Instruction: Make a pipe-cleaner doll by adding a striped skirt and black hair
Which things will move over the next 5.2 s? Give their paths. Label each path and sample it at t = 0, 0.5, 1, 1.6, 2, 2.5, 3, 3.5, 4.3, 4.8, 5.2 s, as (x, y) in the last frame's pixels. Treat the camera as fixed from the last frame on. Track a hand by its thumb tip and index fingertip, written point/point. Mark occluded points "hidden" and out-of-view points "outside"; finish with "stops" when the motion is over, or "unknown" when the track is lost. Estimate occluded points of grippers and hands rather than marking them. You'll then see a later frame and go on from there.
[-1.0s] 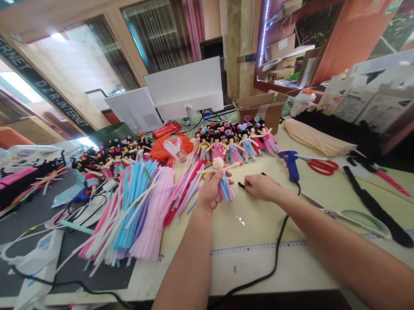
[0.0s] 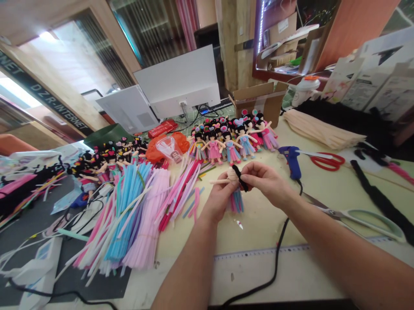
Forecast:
pipe-cleaner doll with blue and pink striped skirt: (234, 188) (235, 189) (236, 189) (236, 189) (237, 189) (238, 190) (239, 190) (239, 192) (240, 194) stops
left hand: (241, 181)/(239, 176) (242, 180)/(240, 175) (242, 182)/(240, 176) (242, 183)/(240, 174) (242, 181)/(240, 172) (240, 181)/(241, 174) (249, 189)/(242, 177) (249, 187)/(243, 178) (250, 186)/(245, 181) stops
right hand: (238, 178)/(243, 177) (240, 178)/(231, 165) (241, 179)/(231, 166) (242, 179)/(231, 167) (241, 180)/(231, 169) (240, 180)/(232, 169) (240, 180)/(233, 170) (241, 180)/(233, 172) (242, 181)/(234, 174) stops

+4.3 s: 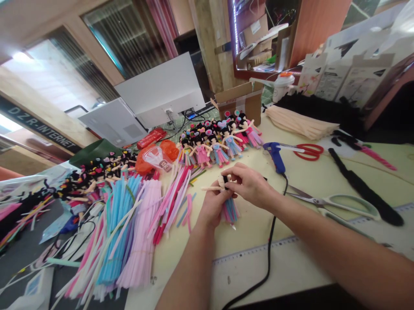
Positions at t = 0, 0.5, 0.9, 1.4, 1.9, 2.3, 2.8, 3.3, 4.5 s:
right hand: (229, 183)/(221, 177) (229, 183)/(222, 178) (228, 182)/(223, 180) (228, 183)/(224, 181) (228, 180)/(223, 177) (229, 182)/(224, 181) (228, 180)/(224, 178) (227, 181)/(225, 181) (229, 183)/(228, 182)

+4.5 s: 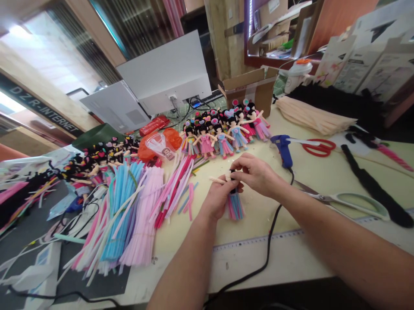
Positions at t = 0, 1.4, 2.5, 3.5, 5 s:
pipe-cleaner doll with blue and pink striped skirt: (233, 192) (231, 188) (215, 178) (216, 177) (218, 176)
blue hot glue gun: (282, 146) (282, 146) (282, 146) hidden (246, 162)
short black pipe-cleaner piece: (233, 177) (229, 176) (210, 166) (212, 164) (223, 168)
left hand: (242, 180)/(239, 181) (228, 170)/(233, 171) (213, 173)/(212, 161) (215, 170)/(216, 167) (220, 176)/(223, 171)
right hand: (233, 174)/(232, 173) (246, 153)/(240, 152) (286, 184)/(289, 185) unknown

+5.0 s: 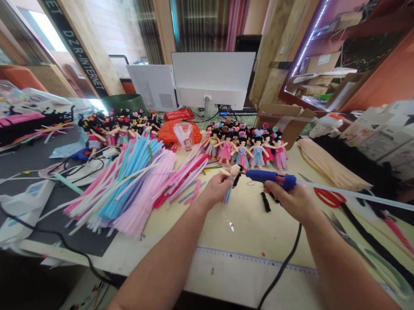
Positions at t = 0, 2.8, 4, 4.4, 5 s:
left hand: (232, 183)/(236, 180) (233, 185)/(240, 182) (236, 187)/(245, 177) stops
right hand: (265, 182)/(267, 191) (267, 181)/(273, 191) (269, 180)/(274, 189) stops

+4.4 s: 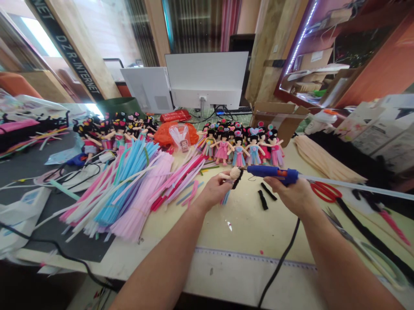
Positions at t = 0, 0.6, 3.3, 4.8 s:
blue hot glue gun: (275, 175) (274, 175) (270, 176) (289, 177)
short black pipe-cleaner piece: (238, 178) (236, 178) (235, 178) (229, 168)
left hand: (233, 186)/(242, 176) (232, 185)/(239, 176) (230, 185)/(236, 180) (229, 175)/(230, 175)
right hand: (265, 177)/(272, 188) (264, 178)/(272, 189) (259, 179)/(268, 188) (265, 197)/(266, 200)

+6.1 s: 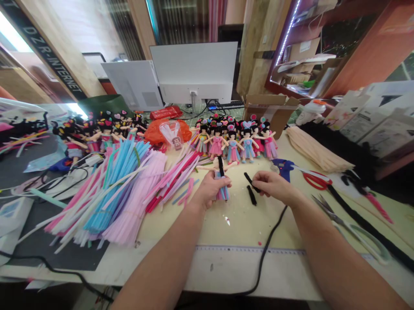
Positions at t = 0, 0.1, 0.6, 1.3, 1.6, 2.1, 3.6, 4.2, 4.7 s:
short black pipe-cleaner piece: (250, 181) (245, 183) (238, 191) (234, 190) (239, 187) (238, 191) (230, 189) (231, 188) (243, 186)
right hand: (252, 184)/(254, 187) (246, 186)/(249, 187) (237, 193)/(241, 193) (237, 198)/(237, 194) (237, 187)/(241, 186) (237, 182)/(234, 189) (233, 194)/(239, 197) (235, 192)/(237, 196) (239, 185)/(240, 187)

